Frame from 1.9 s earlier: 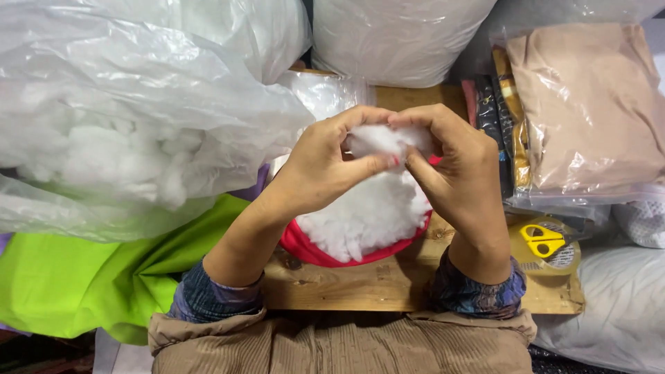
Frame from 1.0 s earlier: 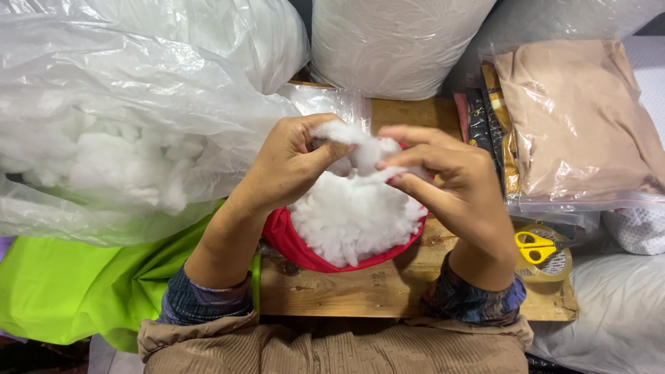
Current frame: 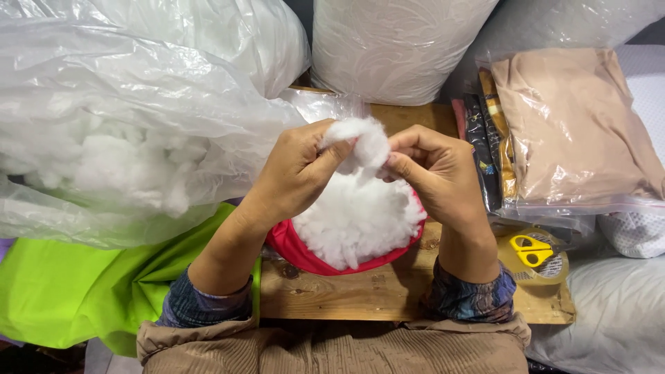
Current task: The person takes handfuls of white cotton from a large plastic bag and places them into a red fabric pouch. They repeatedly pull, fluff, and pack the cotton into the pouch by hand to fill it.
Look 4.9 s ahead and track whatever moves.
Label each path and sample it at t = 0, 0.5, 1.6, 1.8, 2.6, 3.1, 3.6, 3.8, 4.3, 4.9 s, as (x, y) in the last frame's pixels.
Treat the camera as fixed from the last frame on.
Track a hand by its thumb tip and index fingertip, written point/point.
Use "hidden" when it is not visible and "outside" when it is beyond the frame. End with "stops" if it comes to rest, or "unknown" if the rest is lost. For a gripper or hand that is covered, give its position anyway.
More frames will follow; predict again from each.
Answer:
white cotton clump: (359, 142) (359, 155) (461, 159) (432, 172) (382, 181) (387, 170) (388, 171) (383, 171) (375, 160) (374, 160)
left hand: (351, 131)/(359, 154) (358, 148)/(366, 167) (356, 170)/(383, 164) (360, 168)/(371, 167) (359, 179)/(372, 127) (378, 172)/(380, 147) (368, 153)/(358, 151) (360, 169)/(377, 158) (379, 169)/(372, 150) (379, 168)/(380, 156)
right hand: (383, 157)/(382, 145) (387, 173)/(379, 154) (480, 173)/(478, 154) (443, 181)/(446, 164) (393, 176)/(376, 170) (412, 167)/(406, 165) (402, 185)/(400, 169) (387, 171)/(387, 171) (390, 164)/(386, 157) (388, 160)/(385, 156)

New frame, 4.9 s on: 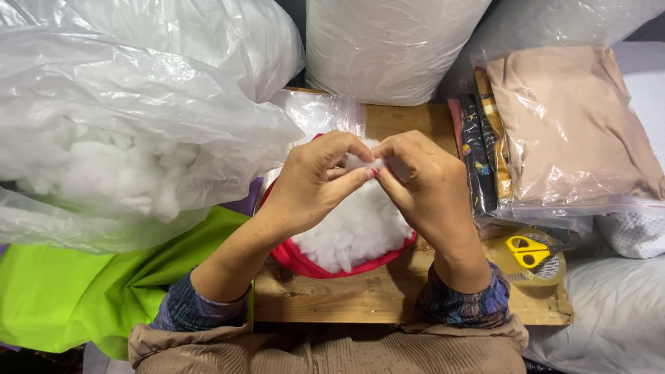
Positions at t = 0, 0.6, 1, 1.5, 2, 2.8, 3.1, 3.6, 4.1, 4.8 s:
white cotton clump: (366, 162) (378, 166) (362, 160) (365, 164) (369, 164) (379, 167) (382, 172) (388, 170) hidden hidden
left hand: (371, 170)/(372, 158) (367, 163)/(354, 163) (362, 163)/(342, 164) (367, 168)/(344, 168) (369, 172)/(356, 170) (354, 171)/(344, 170) (346, 174)/(337, 172) (337, 178)/(344, 176) (334, 217)/(330, 196) (326, 206)/(328, 183)
right hand: (380, 162)/(377, 158) (387, 191)/(380, 151) (418, 190)/(414, 177) (385, 195)/(386, 153) (380, 171)/(377, 164) (400, 174)/(398, 169) (421, 178)/(419, 173) (421, 175)/(414, 165) (336, 219)/(332, 190) (359, 209)/(356, 172)

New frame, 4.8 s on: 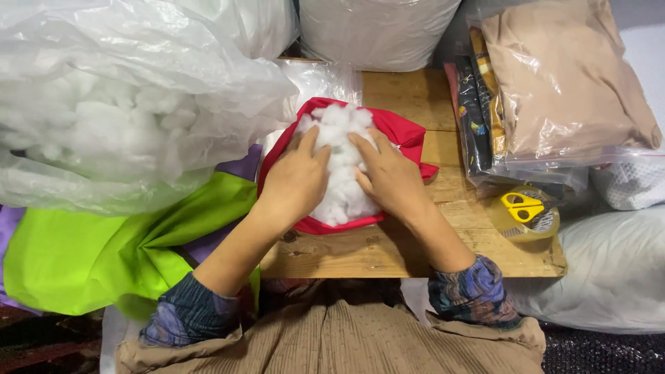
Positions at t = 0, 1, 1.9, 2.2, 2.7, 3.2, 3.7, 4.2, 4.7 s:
white cotton clump: hidden hidden hidden (140, 137) (181, 117) (227, 118) (318, 99) (380, 91) (352, 108)
left hand: (323, 171)/(324, 148) (356, 170)/(353, 134) (135, 161)/(102, 126) (145, 160)/(148, 157) (199, 153)/(146, 99) (229, 145)/(200, 108) (248, 143)/(246, 127) (371, 90)/(383, 65) (344, 113)/(357, 94)
right hand: (356, 172)/(352, 135) (362, 155)/(356, 117) (154, 158)/(114, 116) (159, 163)/(153, 153) (190, 144)/(173, 125) (223, 126)/(223, 115) (321, 114)/(329, 94) (376, 113)/(376, 85) (380, 139)/(385, 90)

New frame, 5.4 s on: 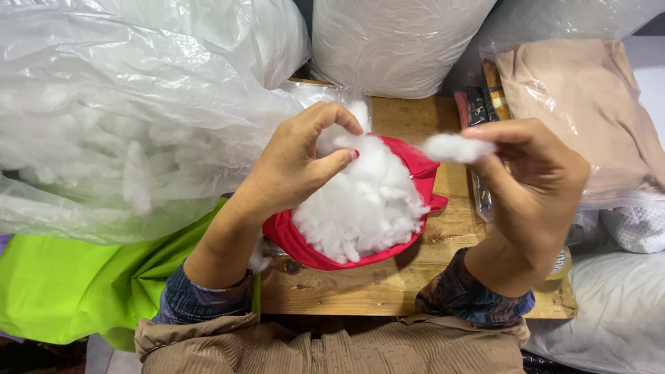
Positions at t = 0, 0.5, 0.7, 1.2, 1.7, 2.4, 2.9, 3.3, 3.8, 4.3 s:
white cotton clump: (345, 140) (363, 141) (361, 146) (350, 138) (358, 148) (373, 144) (354, 137) (360, 133) (366, 147) (372, 149)
left hand: (353, 154)/(356, 138) (365, 163)/(363, 125) (354, 160)/(354, 134) (340, 152)/(341, 125) (351, 161)/(355, 140) (362, 161)/(364, 137) (343, 153)/(346, 134) (357, 156)/(367, 118) (358, 163)/(368, 125) (349, 167)/(367, 120)
right hand: (469, 148)/(476, 129) (395, 164)/(395, 159) (406, 160)/(405, 156) (475, 160)/(478, 143) (397, 170)/(399, 165) (385, 170)/(383, 127) (471, 159)/(466, 147) (445, 186)/(440, 181) (417, 181)/(414, 172) (460, 192)/(461, 170)

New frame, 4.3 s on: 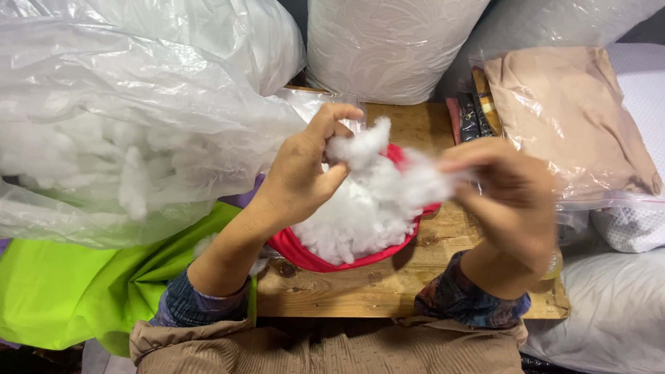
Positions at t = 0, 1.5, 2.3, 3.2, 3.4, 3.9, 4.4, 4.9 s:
white cotton clump: (364, 149) (380, 169) (367, 157) (358, 163) (355, 167) (370, 169) (371, 155) (395, 150)
left hand: (342, 167)/(358, 121) (360, 177)/(361, 182) (359, 165)/(357, 168) (352, 180)/(354, 102) (357, 183)/(365, 110) (354, 183)/(364, 119) (374, 175)/(367, 154) (345, 166)/(331, 166)
right hand: (447, 188)/(448, 167) (406, 171)/(414, 163) (390, 163)/(384, 161) (365, 196)/(373, 142) (372, 173)/(367, 160) (397, 170)/(395, 156) (388, 160)/(392, 156) (452, 144)/(468, 121)

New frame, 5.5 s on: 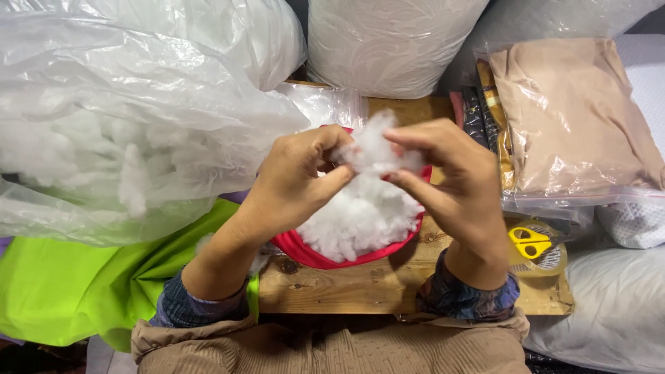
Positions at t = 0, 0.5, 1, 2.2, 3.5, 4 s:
white cotton clump: (376, 149) (386, 149) (464, 155) (350, 162) hidden hidden
small white cotton tuft: (258, 261) (258, 261) (258, 261) (258, 261) (256, 242) (299, 240)
left hand: (348, 169)/(347, 167) (357, 169)/(357, 163) (344, 151)/(341, 149) (336, 192)/(341, 185) (263, 259)/(253, 230) (293, 235)/(278, 214)
right hand: (380, 177)/(391, 136) (400, 151)/(407, 152) (470, 159)/(471, 154) (360, 184)/(350, 153) (269, 263)/(263, 246) (363, 234)/(347, 181)

